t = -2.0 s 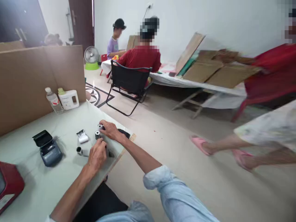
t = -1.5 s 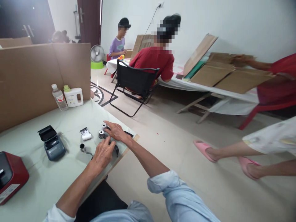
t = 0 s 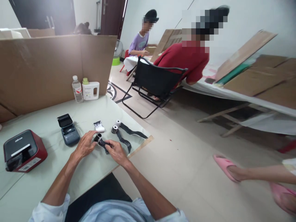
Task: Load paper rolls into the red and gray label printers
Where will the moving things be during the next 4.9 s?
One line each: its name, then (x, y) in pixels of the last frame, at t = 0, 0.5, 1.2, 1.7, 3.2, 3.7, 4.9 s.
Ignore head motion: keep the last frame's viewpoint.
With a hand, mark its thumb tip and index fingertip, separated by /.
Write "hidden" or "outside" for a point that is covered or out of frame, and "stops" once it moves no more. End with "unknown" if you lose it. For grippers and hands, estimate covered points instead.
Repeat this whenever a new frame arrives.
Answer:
small black paper roll: (99, 138) (97, 139) (93, 140) (98, 136) (94, 146) (94, 142) (78, 140)
left hand: (94, 142)/(99, 133) (97, 141)/(100, 135) (93, 142)/(95, 139) (90, 132)/(96, 130) (91, 146)/(94, 142) (90, 142)/(93, 139) (74, 142)/(78, 137)
right hand: (105, 145)/(102, 144) (105, 144)/(104, 145) (107, 147)/(106, 149) (111, 147)/(108, 147) (100, 136)/(99, 133) (101, 134)/(100, 130) (83, 140)/(77, 139)

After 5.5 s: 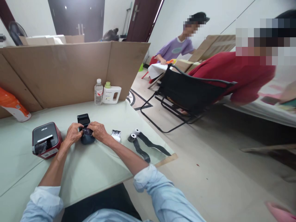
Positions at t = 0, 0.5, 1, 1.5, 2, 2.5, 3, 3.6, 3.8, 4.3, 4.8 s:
gray label printer: (86, 135) (86, 135) (85, 132) (86, 133) (85, 133) (86, 133) (85, 134) (85, 133) (87, 132) (89, 127) (109, 117)
left hand: (82, 130)/(84, 127) (82, 131)/(86, 130) (77, 123)/(75, 115) (80, 131)/(83, 127) (83, 144)/(82, 129) (84, 145)/(83, 131) (83, 144)/(82, 128) (84, 143)/(82, 124) (85, 142)/(84, 123) (89, 136)/(85, 118) (108, 126)/(106, 108)
right hand: (91, 129)/(87, 130) (86, 131)/(85, 130) (88, 138)/(86, 139) (88, 139)/(86, 139) (86, 143)/(85, 135) (90, 144)/(87, 129) (89, 143)/(86, 129) (88, 143)/(89, 126) (90, 142)/(91, 130) (89, 144)/(91, 143) (91, 145)/(92, 145)

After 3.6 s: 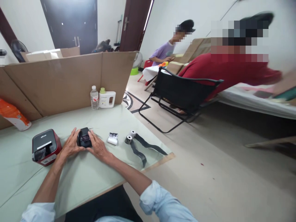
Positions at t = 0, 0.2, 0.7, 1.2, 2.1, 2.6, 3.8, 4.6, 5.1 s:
gray label printer: (84, 138) (85, 138) (87, 133) (106, 122) (103, 124) stops
red and black label printer: (46, 147) (46, 147) (46, 147) (46, 147) (46, 147) (54, 150) (82, 140) stops
left hand: (84, 148)/(81, 130) (84, 148)/(83, 129) (88, 142)/(84, 124) (106, 130)/(103, 114) (34, 166)/(21, 151) (56, 166)/(50, 149) (77, 154)/(74, 139) (77, 151)/(76, 143) (75, 151)/(75, 136)
right hand: (88, 148)/(87, 131) (89, 148)/(90, 135) (89, 149)/(90, 148) (90, 150)/(91, 150) (93, 146)/(92, 140) (61, 159)/(59, 144) (87, 152)/(91, 135) (85, 138)/(82, 140) (88, 143)/(83, 143)

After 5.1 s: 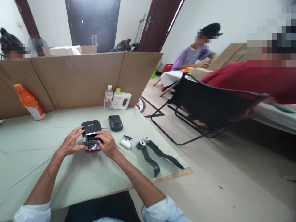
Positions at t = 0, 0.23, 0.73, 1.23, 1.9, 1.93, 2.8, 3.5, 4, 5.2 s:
black paper roll with white core: hidden hidden hidden hidden (92, 134) (92, 133) (92, 117) (133, 112) (162, 124) (148, 139)
left hand: (85, 145)/(86, 131) (85, 145)/(86, 136) (84, 146)/(86, 140) (84, 146)/(86, 138) (87, 146)/(87, 126) (88, 144)/(87, 126) (92, 123)/(91, 123) (133, 109)/(130, 112) (155, 125)/(154, 127) (131, 142)/(137, 133)
right hand: (99, 139)/(94, 139) (99, 140)/(94, 139) (95, 145)/(93, 144) (96, 145)/(93, 145) (97, 136)/(94, 137) (96, 134)/(94, 136) (137, 111)/(135, 113) (148, 139)/(146, 141) (165, 122)/(177, 113) (151, 141)/(148, 135)

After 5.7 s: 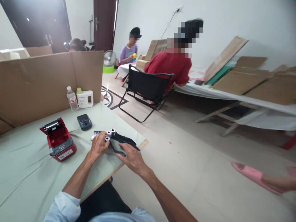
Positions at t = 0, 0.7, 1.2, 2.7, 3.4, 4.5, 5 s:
black paper roll with loose tail: (107, 140) (54, 146) (59, 145) (62, 145) (62, 145) stops
left hand: (107, 141)/(109, 136) (49, 148)/(53, 142) (54, 146)/(57, 142) (59, 146)/(62, 144) (56, 148)/(63, 145) (57, 146)/(62, 141) (60, 145)/(65, 141)
right hand: (118, 152)/(118, 147) (76, 151)/(63, 152) (73, 149)/(64, 150) (67, 146)/(64, 147) (70, 147)/(65, 149) (75, 152)/(66, 155) (76, 150)/(66, 152)

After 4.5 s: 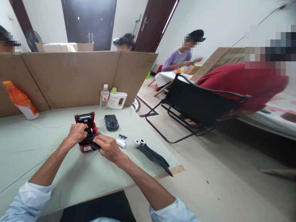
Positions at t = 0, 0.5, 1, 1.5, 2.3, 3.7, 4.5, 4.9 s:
red and black label printer: (88, 134) (88, 134) (88, 134) (87, 134) (88, 134) (83, 133) (55, 141) (55, 141)
left hand: (84, 132)/(88, 130) (86, 133)/(91, 130) (88, 131)/(90, 133) (81, 124)/(77, 111) (82, 145)/(82, 134) (81, 148)/(71, 130) unknown
right hand: (100, 144)/(92, 143) (101, 143)/(92, 141) (98, 140)/(91, 139) (93, 146)/(88, 143) (97, 145)/(91, 141) unknown

